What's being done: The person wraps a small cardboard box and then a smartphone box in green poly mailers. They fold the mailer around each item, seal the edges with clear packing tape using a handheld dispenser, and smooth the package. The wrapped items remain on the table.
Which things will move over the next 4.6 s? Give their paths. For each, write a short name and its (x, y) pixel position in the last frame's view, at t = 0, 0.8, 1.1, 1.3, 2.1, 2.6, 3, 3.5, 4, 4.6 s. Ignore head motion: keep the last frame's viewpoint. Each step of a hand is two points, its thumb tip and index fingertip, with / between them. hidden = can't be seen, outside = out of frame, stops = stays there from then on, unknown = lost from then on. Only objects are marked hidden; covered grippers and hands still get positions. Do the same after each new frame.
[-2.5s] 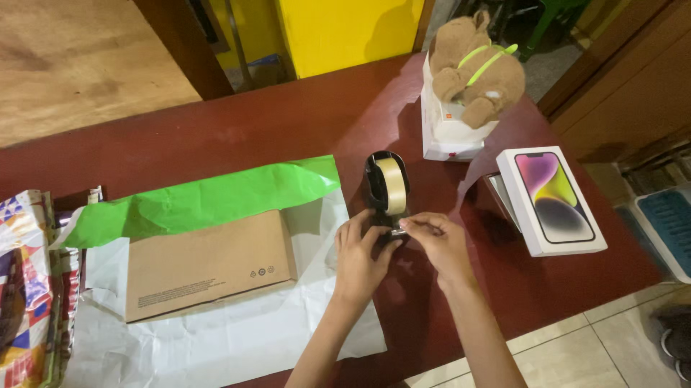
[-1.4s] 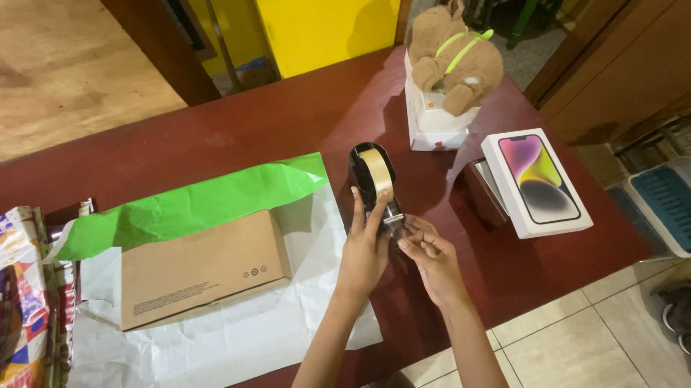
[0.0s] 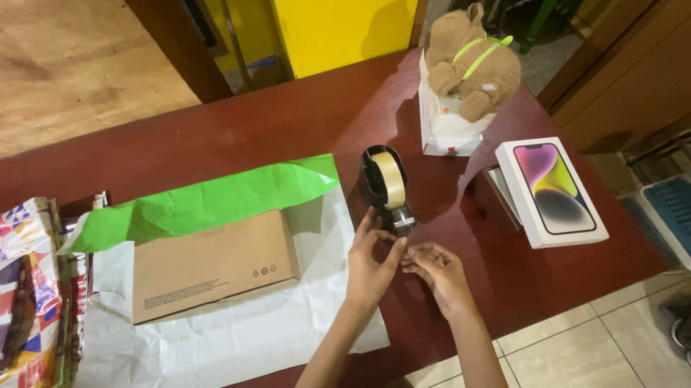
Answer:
brown cardboard box: (214, 266) (214, 266) (214, 266) (214, 266) (214, 266) (214, 266) (214, 266) (214, 266) (214, 266) (199, 242)
green and white wrapping sheet: (225, 283) (225, 283) (225, 283) (225, 283) (225, 283) (226, 278) (216, 260) (221, 248) (221, 249) (214, 247)
strip of clear tape: (406, 246) (411, 232) (410, 233) (416, 229) (280, 301) hidden hidden hidden hidden hidden
left hand: (402, 242)/(392, 239) (395, 257)/(398, 213) (394, 253)/(396, 210) (388, 253)/(379, 205) (250, 297)/(244, 278) (211, 381)/(200, 357) (155, 314)/(159, 305) (160, 281)/(158, 269) (157, 277)/(151, 260) (174, 274)/(160, 264)
right hand: (415, 251)/(410, 250) (408, 237)/(409, 231) (408, 241)/(409, 232) (414, 241)/(416, 235) (287, 384)/(275, 305) (287, 330)/(265, 303) (276, 281)/(259, 249) (267, 250)/(251, 211) (269, 242)/(251, 203) (244, 265)/(223, 215)

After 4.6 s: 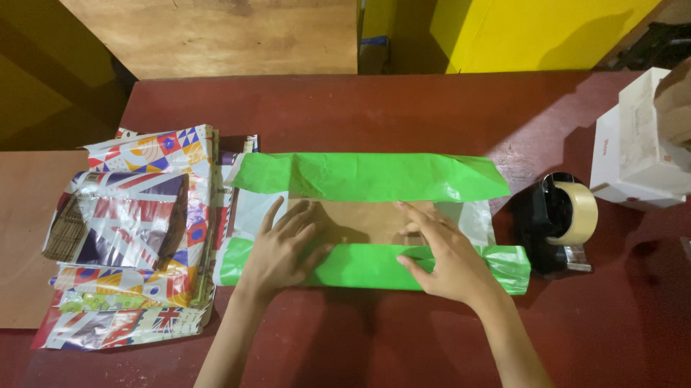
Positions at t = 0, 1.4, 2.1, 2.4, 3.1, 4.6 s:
green and white wrapping sheet: (363, 228) (366, 230) (368, 230) (368, 229) (367, 231) (372, 272)
left hand: (329, 245)/(315, 231) (339, 240)/(329, 220) (340, 234)/(330, 199) (340, 235)/(329, 202) (339, 232)/(327, 203) (325, 339)/(321, 302)
right hand: (400, 259)/(399, 203) (401, 239)/(394, 198) (401, 240)/(404, 197) (401, 240)/(407, 195) (402, 239)/(409, 194) (406, 322)/(399, 304)

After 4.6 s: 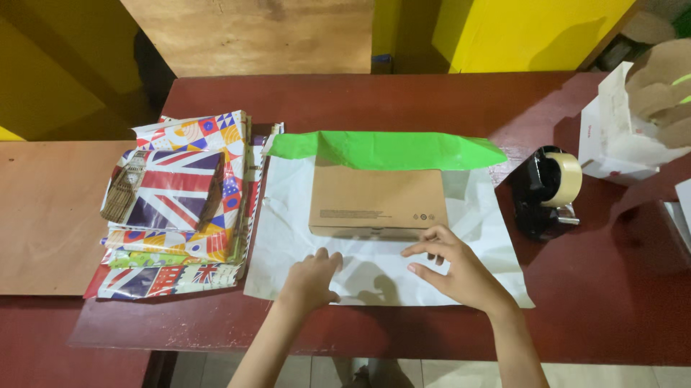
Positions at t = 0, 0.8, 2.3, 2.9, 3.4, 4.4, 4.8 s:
green and white wrapping sheet: (383, 232) (383, 232) (383, 232) (374, 218) stops
left hand: (338, 300)/(335, 268) (482, 268)/(481, 257) (385, 195)/(386, 189) (350, 171)/(331, 168) (346, 180)/(342, 171) (340, 192)/(350, 176) (388, 184)/(379, 179)
right hand: (412, 271)/(406, 257) (542, 264)/(540, 252) (454, 232)/(459, 222) (389, 180)/(391, 175) (407, 177)/(411, 170) (413, 181)/(406, 166) (412, 180)/(406, 165)

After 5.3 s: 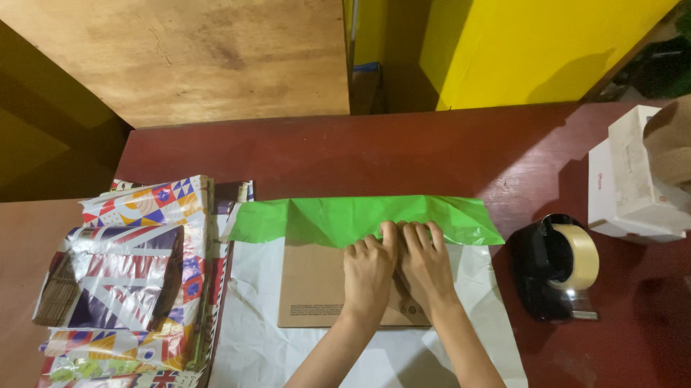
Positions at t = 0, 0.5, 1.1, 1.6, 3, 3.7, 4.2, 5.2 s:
brown cardboard box: (351, 280) (351, 280) (351, 280) (367, 265) (380, 310) outside outside outside
green and white wrapping sheet: (365, 293) (366, 294) (365, 289) (365, 269) (346, 251) stops
left hand: (372, 252)/(378, 233) (355, 244)/(366, 229) (354, 218)/(368, 200) (352, 199)/(337, 170) (292, 238)/(298, 222) (377, 345)/(366, 297) outside/(524, 351) outside/(552, 364)
right hand: (399, 250)/(396, 228) (400, 243)/(396, 226) (394, 241)/(393, 232) (399, 243)/(433, 197) (468, 313)/(465, 253) outside/(581, 361) outside (686, 357)/outside

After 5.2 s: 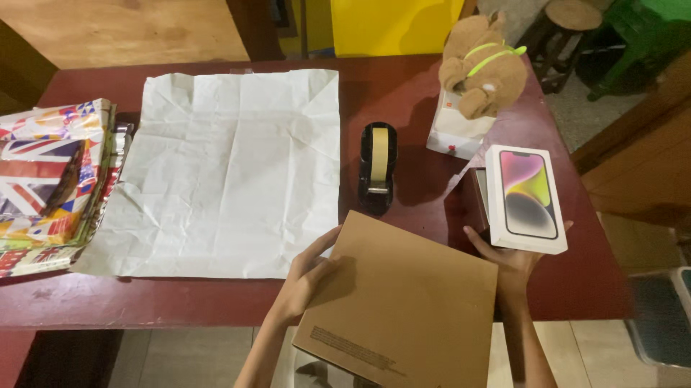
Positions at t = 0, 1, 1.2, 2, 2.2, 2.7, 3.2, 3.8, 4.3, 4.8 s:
brown cardboard box: (402, 304) (450, 237) (465, 242) stops
white iPhone box stacked on a dark box: (524, 199) (566, 192) (543, 199) (525, 202) stops
brown plush toy with green straps: (482, 67) (482, 67) (482, 67) (482, 67) (482, 67) (482, 67) (413, 81) (382, 101) stops
Redmi phone box: (462, 114) (462, 114) (462, 114) (462, 114) (462, 114) (462, 114) (462, 114) (462, 114) (462, 90) (423, 58)
left hand: (335, 263)/(342, 228) (401, 214)/(393, 190) (422, 211)/(415, 179) (380, 165)/(382, 138) (379, 147)/(379, 117) (336, 111)/(341, 91) (309, 131)/(310, 108) (309, 131)/(309, 106) (308, 140)/(308, 113) (274, 196)/(282, 145)
right hand: (465, 233)/(536, 212) (516, 241)/(554, 211) (494, 247)/(517, 227) (481, 190)/(505, 149) (406, 182)/(420, 146) (424, 120)/(480, 89) (411, 120)/(426, 89) (415, 116)/(464, 78) (425, 124)/(488, 99) (395, 109)/(460, 66)

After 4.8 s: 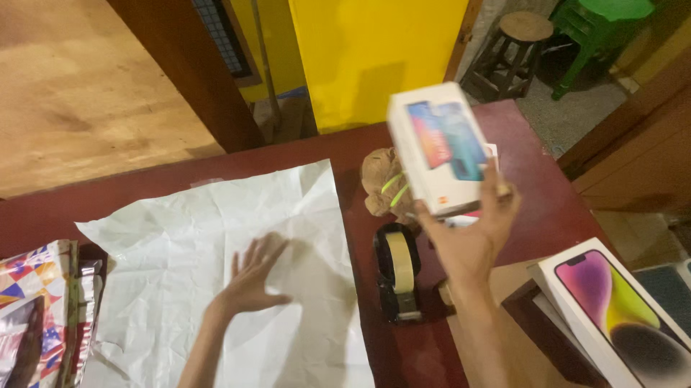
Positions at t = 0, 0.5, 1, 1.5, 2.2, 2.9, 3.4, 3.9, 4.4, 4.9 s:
Redmi phone box: (443, 149) (243, 255) (210, 302) (214, 298) (207, 300) (217, 300) (221, 304) (213, 305) (212, 302) (225, 301)
left hand: (287, 305)/(284, 242) (230, 295)/(202, 266) (195, 326)/(175, 295) (182, 335)/(167, 298) (180, 336)/(164, 298) (191, 282)/(170, 250) (204, 268)/(189, 242) (204, 269)/(186, 243) (200, 270)/(186, 244) (215, 270)/(187, 268)
right hand: (422, 208)/(493, 159) (253, 314)/(286, 234) (197, 372)/(238, 285) (219, 326)/(230, 272) (197, 333)/(223, 278) (217, 297)/(230, 268) (228, 231)/(226, 186) (244, 202)/(239, 165) (245, 201)/(240, 159) (234, 228)/(225, 225)

